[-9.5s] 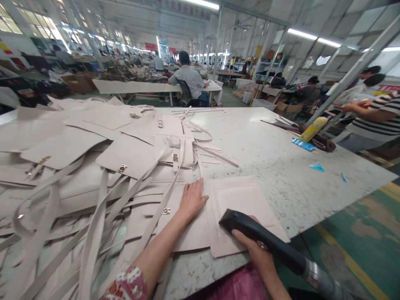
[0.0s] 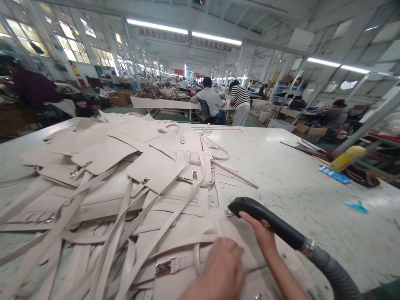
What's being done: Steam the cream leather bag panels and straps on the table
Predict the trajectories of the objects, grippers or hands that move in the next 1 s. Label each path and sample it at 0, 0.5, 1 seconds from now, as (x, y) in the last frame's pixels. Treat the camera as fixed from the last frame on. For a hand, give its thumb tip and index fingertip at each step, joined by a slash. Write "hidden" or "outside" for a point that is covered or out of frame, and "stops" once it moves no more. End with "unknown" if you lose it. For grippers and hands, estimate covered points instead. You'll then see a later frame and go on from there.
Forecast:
black steamer nozzle with hose: hidden (259, 237) (243, 252)
cream leather bag panel with pocket and flap: (228, 254) (223, 265) (238, 279)
left hand: (240, 265)/(243, 254) (201, 240)/(201, 234) (192, 289)/(205, 283)

